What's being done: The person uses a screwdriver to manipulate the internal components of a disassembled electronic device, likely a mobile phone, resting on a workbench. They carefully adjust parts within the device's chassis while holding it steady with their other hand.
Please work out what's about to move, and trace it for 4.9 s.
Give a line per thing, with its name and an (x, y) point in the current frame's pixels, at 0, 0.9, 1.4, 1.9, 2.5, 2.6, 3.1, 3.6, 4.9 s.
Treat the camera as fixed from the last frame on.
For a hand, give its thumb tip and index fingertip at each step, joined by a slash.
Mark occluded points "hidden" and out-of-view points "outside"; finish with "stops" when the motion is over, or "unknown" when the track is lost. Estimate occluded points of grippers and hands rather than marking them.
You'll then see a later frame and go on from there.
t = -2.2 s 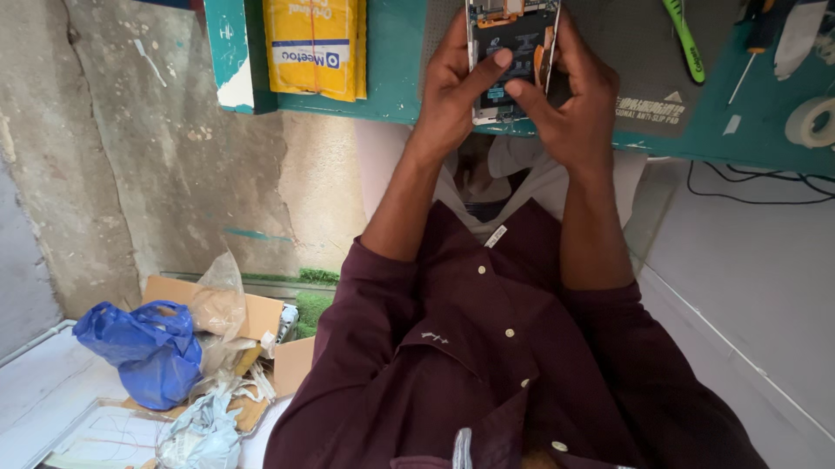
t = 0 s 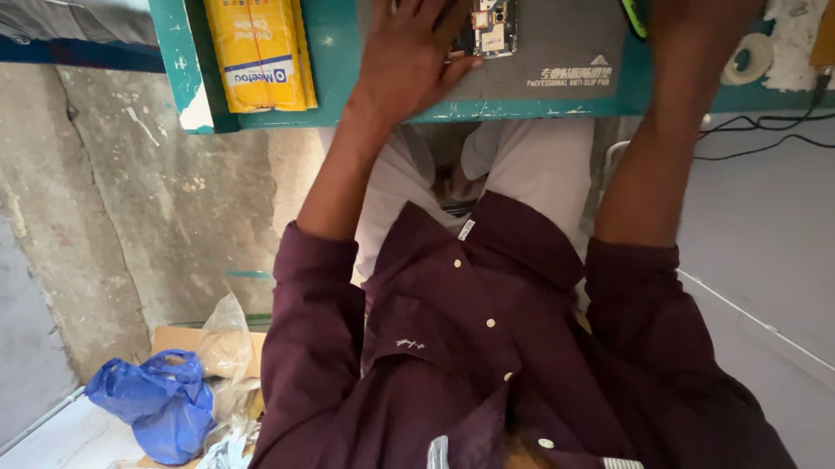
disassembled smartphone: (467, 26) (461, 15) (461, 17) (458, 19) (457, 22) (459, 24) (457, 27) (485, 30) (397, 41)
black and orange screwdriver: hidden (580, 15) (570, 25) (547, 20) (524, 20) (532, 20) (519, 27) (541, 21) (526, 25)
left hand: (473, 64)/outside (474, 51)/(491, 6) (476, 50)/(492, 4) (474, 52)/(490, 7) (474, 54)/(489, 6) (473, 52)/(487, 9) (472, 53)/(484, 12) (478, 55)/(486, 13) (505, 34)/(506, 32)

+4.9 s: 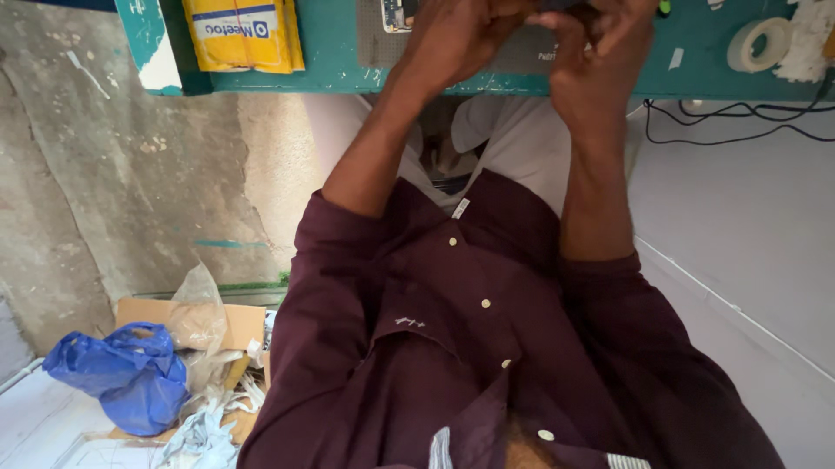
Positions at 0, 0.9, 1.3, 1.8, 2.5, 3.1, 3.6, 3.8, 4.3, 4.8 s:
disassembled smartphone: (402, 13) (398, 12) (401, 14) (402, 13) (398, 15) (503, 10) (483, 13) (479, 12) stops
black and orange screwdriver: (558, 5) (565, 3) (566, 2) (567, 1) (572, 3) (581, 4) (577, 5) (585, 2) outside outside
left hand: (523, 13)/(523, 11) (523, 7)/(518, 13) (523, 5)/(497, 19) (526, 8)/(505, 4) (529, 10)/(499, 22) (480, 9)/outside (443, 22)/(446, 22) (439, 18)/(445, 17) (443, 16)/(448, 5) (447, 15)/(448, 2)
right hand: (561, 4)/outside (558, 8)/outside (549, 6)/outside (543, 17)/outside (562, 7)/outside (557, 14)/outside (561, 14)/outside (570, 16)/outside (545, 32)/outside (540, 26)/outside

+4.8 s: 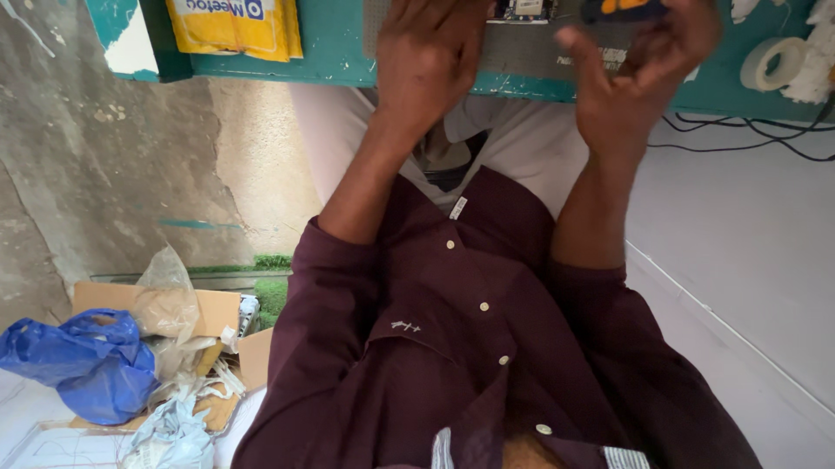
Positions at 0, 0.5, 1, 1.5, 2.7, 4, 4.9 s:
disassembled smartphone: (514, 10) (515, 8) (513, 7) (517, 7) (513, 2) outside outside
black and orange screwdriver: (608, 10) (617, 2) (613, 1) (614, 3) (606, 9) outside outside
left hand: (477, 16)/(481, 3) (477, 13)/(483, 0) (476, 15)/outside (478, 17)/outside (477, 11)/outside stops
right hand: (574, 37)/outside (589, 39)/outside (584, 39)/outside (573, 33)/outside (569, 41)/(668, 2) (579, 16)/outside (574, 12)/outside

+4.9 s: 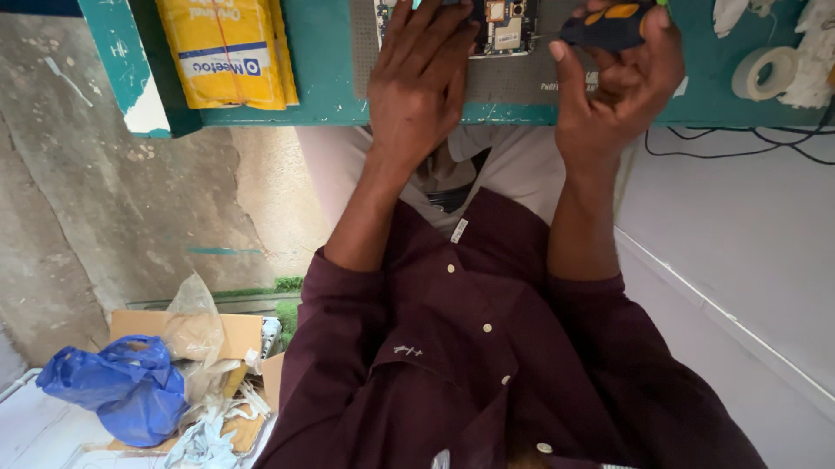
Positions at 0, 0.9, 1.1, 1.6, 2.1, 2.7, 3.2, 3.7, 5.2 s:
disassembled smartphone: (472, 23) (474, 26) (476, 27) (478, 39) (463, 19) (465, 17) (460, 19) (465, 15) (457, 14)
black and orange screwdriver: (594, 27) (581, 35) (579, 31) (575, 41) (570, 30) (577, 38) (563, 25) (579, 16) (565, 20)
right hand: (549, 45)/(650, 20) (553, 57)/(634, 37) (562, 47)/(627, 25) (534, 80)/(619, 36) (544, 59)/(604, 14) (539, 46)/outside (532, 56)/(589, 2) (543, 40)/outside (534, 56)/outside

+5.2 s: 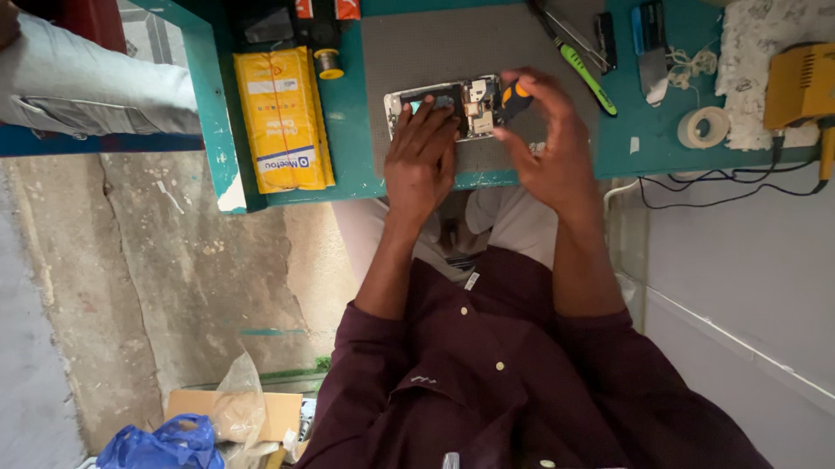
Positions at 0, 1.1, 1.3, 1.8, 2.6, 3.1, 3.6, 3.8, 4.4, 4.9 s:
black and orange screwdriver: (510, 103) (520, 98) (513, 102) (534, 90) (550, 91) (552, 92) (557, 101) (550, 108) (540, 107) (524, 99)
left hand: (449, 135)/(456, 123) (454, 137)/(462, 123) (454, 138)/(462, 124) (482, 133)/(481, 122) (497, 123)/(492, 128) (496, 119)/(490, 123) (454, 120)/(453, 110) stops
right hand: (496, 129)/(528, 86) (507, 116)/(539, 78) (498, 128)/(529, 90) (515, 113)/(557, 73) (526, 109)/(585, 81) (529, 109)/(591, 80) (530, 115)/(605, 89) (524, 123)/(589, 99) (517, 121)/(571, 98) (515, 120)/(547, 86)

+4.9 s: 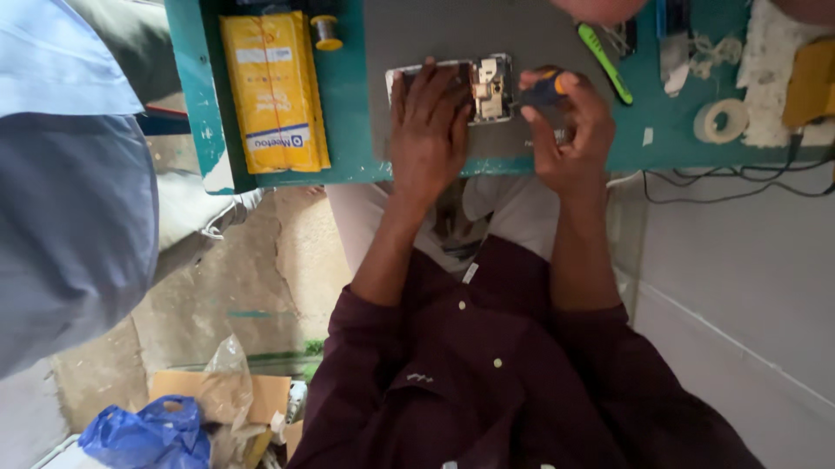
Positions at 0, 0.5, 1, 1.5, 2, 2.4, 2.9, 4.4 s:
black and orange screwdriver: (538, 89) (546, 80) (540, 87) (543, 90) (553, 96) (553, 79) (538, 84) (545, 89)
right hand: (526, 110)/(565, 76) (526, 97)/(564, 62) (514, 107)/(561, 70) (522, 118)/(564, 70) (527, 121)/(566, 79) (523, 107)/(575, 61) (516, 116)/(551, 67) (526, 118)/(561, 66)

